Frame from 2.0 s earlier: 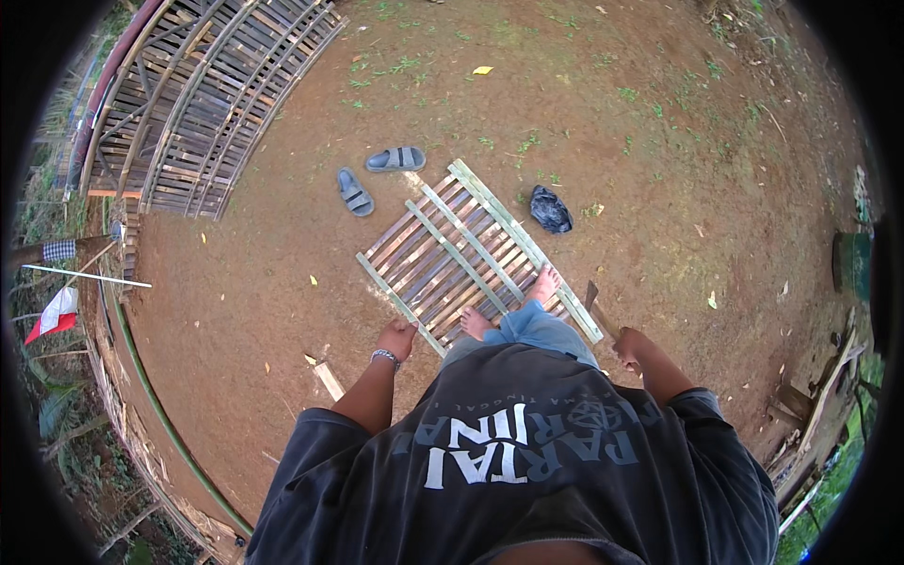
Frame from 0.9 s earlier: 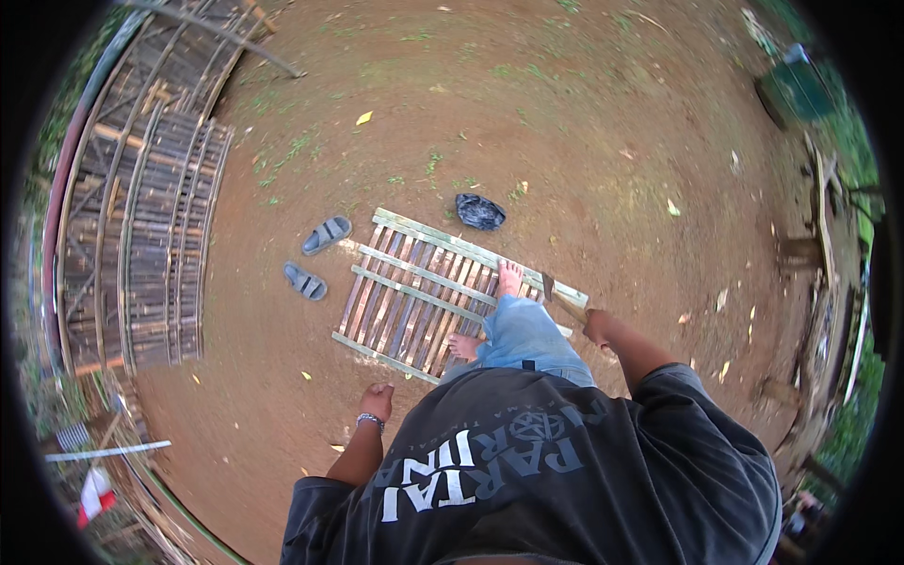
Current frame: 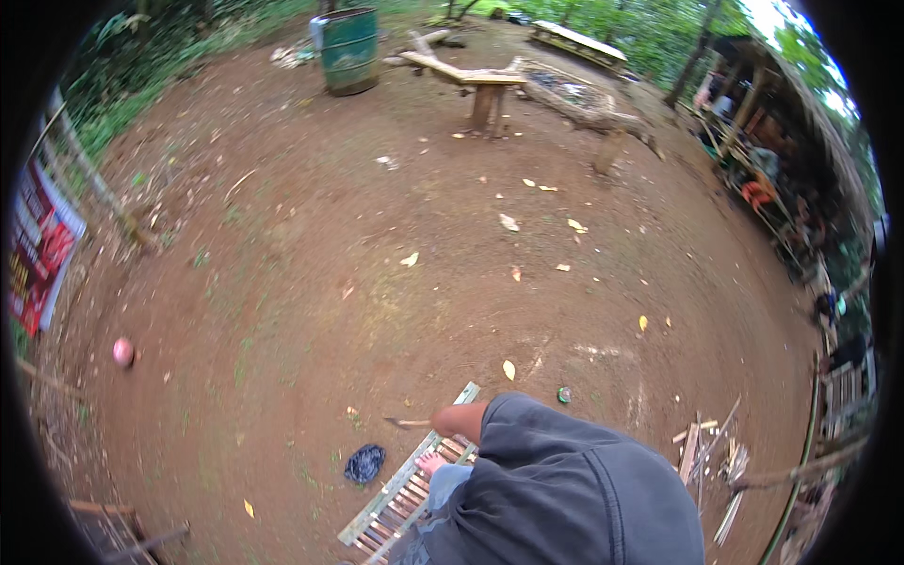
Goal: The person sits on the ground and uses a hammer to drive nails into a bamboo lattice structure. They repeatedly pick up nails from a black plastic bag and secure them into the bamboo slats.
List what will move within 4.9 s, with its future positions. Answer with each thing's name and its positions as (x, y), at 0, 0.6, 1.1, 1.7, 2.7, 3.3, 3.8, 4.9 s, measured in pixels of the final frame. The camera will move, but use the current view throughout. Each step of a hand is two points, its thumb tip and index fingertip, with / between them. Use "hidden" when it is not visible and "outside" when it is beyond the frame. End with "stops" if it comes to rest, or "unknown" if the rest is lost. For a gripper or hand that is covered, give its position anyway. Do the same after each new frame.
hatchet with wooden handle: (411, 424) (547, 433) (504, 532) (522, 502) (488, 496) (490, 533) (486, 480) (358, 423)
left hand: (373, 521)/(369, 516) (377, 551)/(379, 553) outside outside outside outside outside (366, 504)/(355, 520)
right hand: (472, 420)/(467, 421) (562, 453)/(565, 451) (536, 549)/(538, 539) (549, 520)/(552, 509) (521, 521)/(522, 498) (538, 544)/(533, 534) (525, 476)/(520, 475) (380, 437)/(380, 429)

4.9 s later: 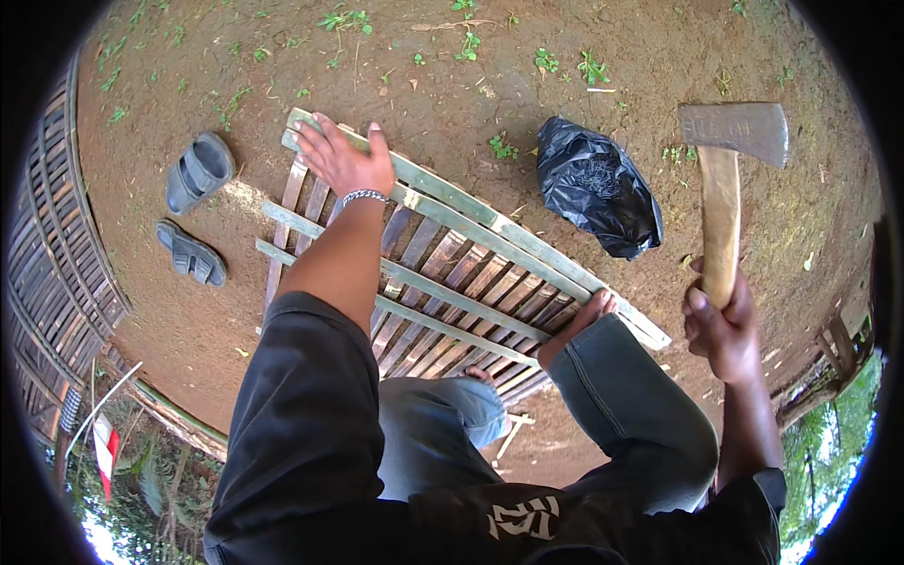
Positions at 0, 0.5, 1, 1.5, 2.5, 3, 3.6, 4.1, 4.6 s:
hatchet with wooden handle: (720, 195) (696, 83) (743, 158) (705, 299) (678, 338) (698, 351) (705, 367) (580, 290) (557, 289)
small metal nail: hidden hidden hidden hidden hidden hidden (511, 222) (531, 247) (531, 248)
left hand: (374, 127)/(311, 116) (370, 137)/(319, 115) (356, 125)/(307, 108) (429, 136)/(380, 107) (595, 154)/(599, 144) (553, 243)/(557, 231) (523, 238)/(520, 230) (527, 249)/(524, 244) (527, 249)/(524, 245)
right hand: (692, 291)/(693, 265) (683, 152)/(676, 142) (718, 183)/(712, 157) (674, 358)/(685, 337) (641, 383)/(648, 367) (658, 384)/(666, 364) (649, 405)/(666, 378) (550, 322)/(563, 307) (546, 327)/(560, 310)

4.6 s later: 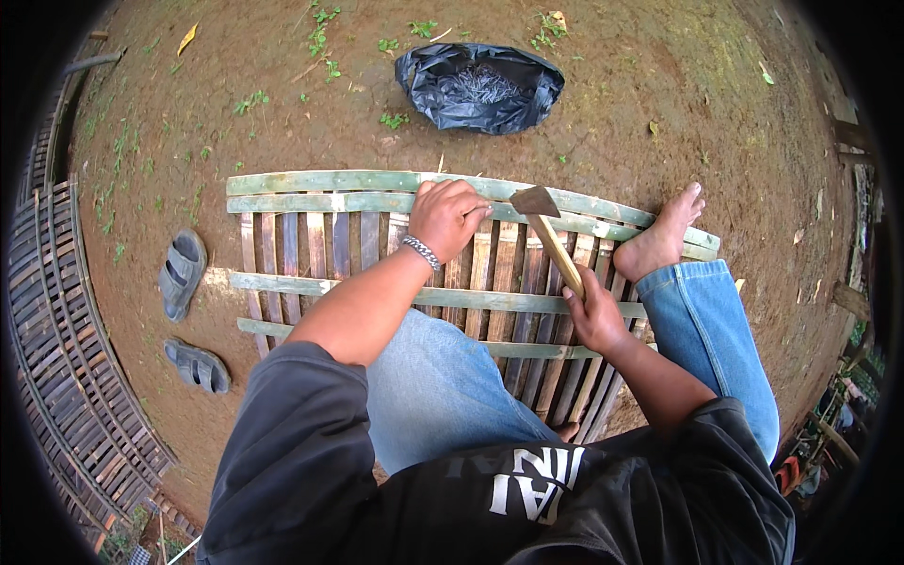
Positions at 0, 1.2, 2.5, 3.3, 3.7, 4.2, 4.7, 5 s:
left hand: (485, 210)/(480, 210) (486, 210)/(481, 211) (486, 212)/(482, 209) (487, 213)/(481, 211) (477, 210)/(477, 198) (477, 161)/(471, 131) stops

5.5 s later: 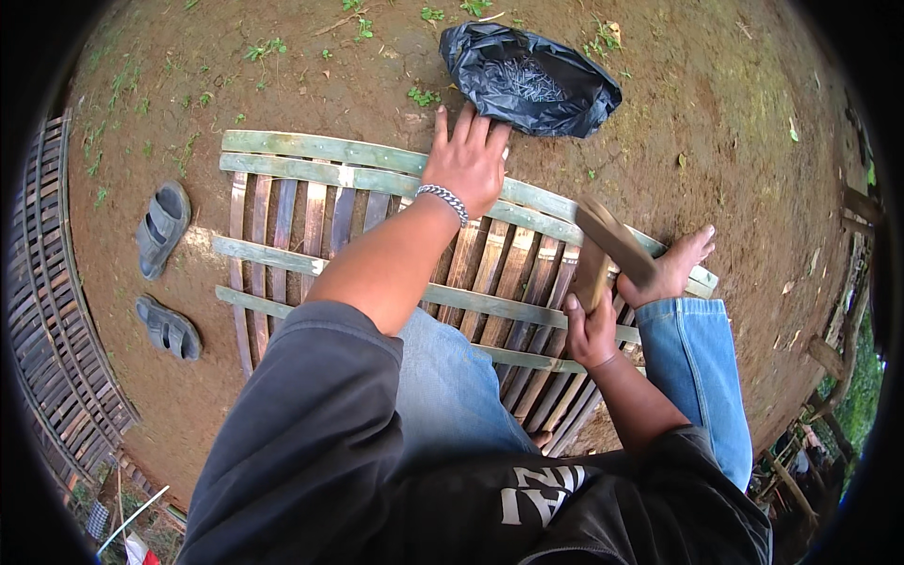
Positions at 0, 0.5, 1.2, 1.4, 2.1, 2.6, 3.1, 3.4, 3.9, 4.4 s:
hatchet with wooden handle: (596, 264) (546, 247) (565, 248) (580, 243) (568, 223) (575, 221) (560, 232) (545, 240) (536, 250) (533, 251)
small metal nail: hidden hidden hidden hidden hidden (549, 85) (476, 199) (480, 202) stops
left hand: (498, 156)/(505, 123) (496, 157)/(503, 124) (495, 156)/(501, 125) (493, 153)/(501, 130) (529, 91)/(524, 86) (547, 88)/(547, 72) (474, 201)/(469, 198) (478, 203)/(473, 201) (478, 209)/(473, 203) (475, 210)/(469, 206)
right hand: (564, 297)/(573, 269) (562, 298)/(568, 273) (572, 300)/(578, 274) (568, 288)/(575, 271) (551, 273)/(556, 260) (555, 269)/(556, 259) (545, 282)/(548, 271) (536, 293)/(542, 274) (530, 301)/(539, 281) (548, 297)/(552, 267)

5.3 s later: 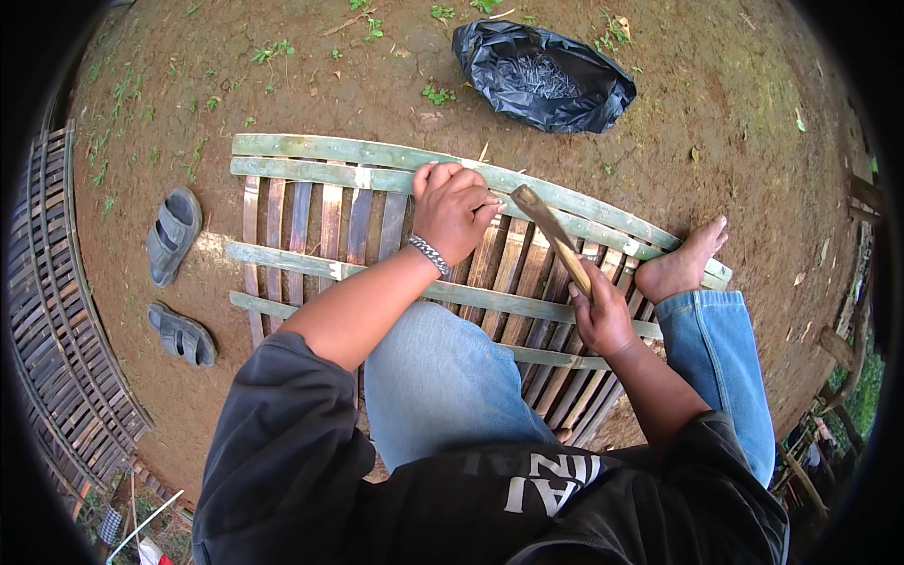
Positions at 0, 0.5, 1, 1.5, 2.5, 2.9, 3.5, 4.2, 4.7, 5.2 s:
hatchet with wooden handle: (559, 244) (554, 242) (545, 239) (548, 239) (569, 234) (578, 231) (555, 238) (625, 251) (572, 242) (560, 228)
left hand: (495, 207)/(487, 205) (494, 208)/(487, 206) (494, 208)/(486, 205) (494, 209)/(488, 205) (473, 140)/(465, 102) (470, 141)/(462, 102) unknown

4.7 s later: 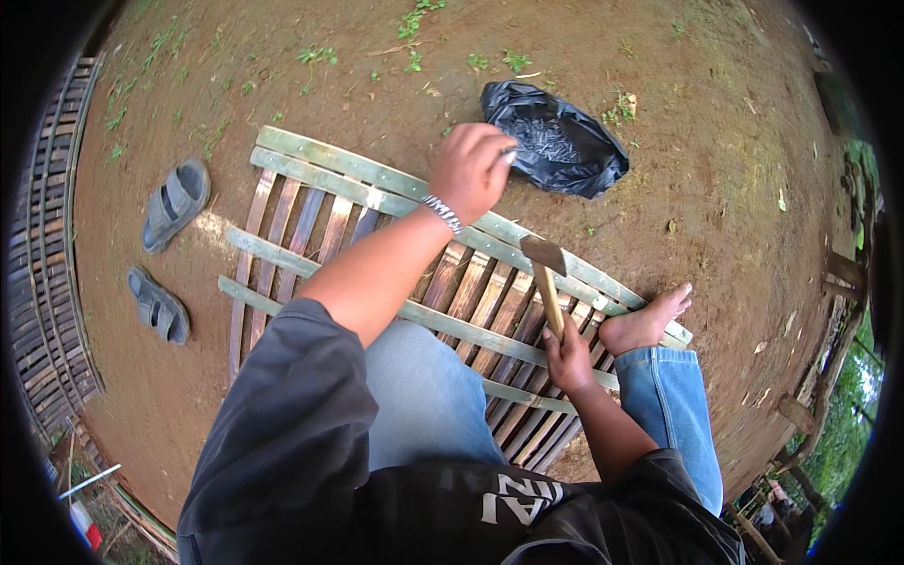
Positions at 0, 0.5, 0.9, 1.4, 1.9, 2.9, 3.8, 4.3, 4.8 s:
hatchet with wooden handle: (547, 290) (538, 276) (540, 271) (541, 274) (521, 282) (532, 276) (535, 278) (528, 270) (561, 277)
left hand: (511, 155)/(513, 140) (539, 144)/(539, 144) (553, 141)/(552, 138) (467, 228)/(463, 225) (464, 232)/(460, 229) (464, 235)/(459, 232) (462, 236)/(460, 231) (456, 177)/(454, 145) (457, 171)/(453, 133)
right hand: (547, 333)/(556, 309) (537, 325)/(547, 303) (536, 321)/(544, 300) (533, 324)/(543, 302) (520, 332)/(531, 304) (534, 322)/(540, 291) (533, 321)/(540, 290) (533, 323)/(541, 291) (539, 321)/(549, 293)

